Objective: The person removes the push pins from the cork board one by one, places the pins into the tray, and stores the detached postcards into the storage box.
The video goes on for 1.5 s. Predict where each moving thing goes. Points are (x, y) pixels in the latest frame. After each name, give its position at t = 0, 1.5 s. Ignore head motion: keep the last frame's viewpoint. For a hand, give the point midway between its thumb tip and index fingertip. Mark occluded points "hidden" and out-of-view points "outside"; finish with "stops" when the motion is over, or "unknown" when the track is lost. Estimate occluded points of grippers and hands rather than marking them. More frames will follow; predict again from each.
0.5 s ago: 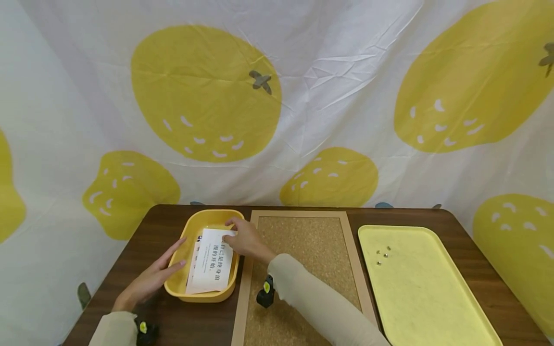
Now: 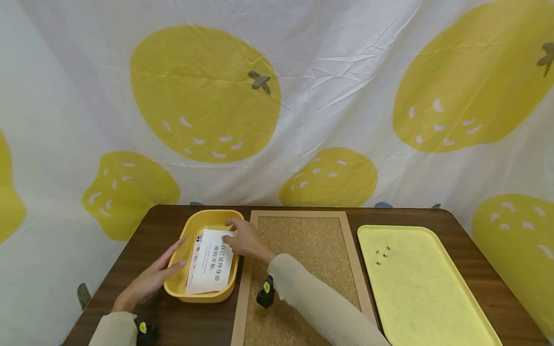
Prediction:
right hand: (230, 229) (248, 226)

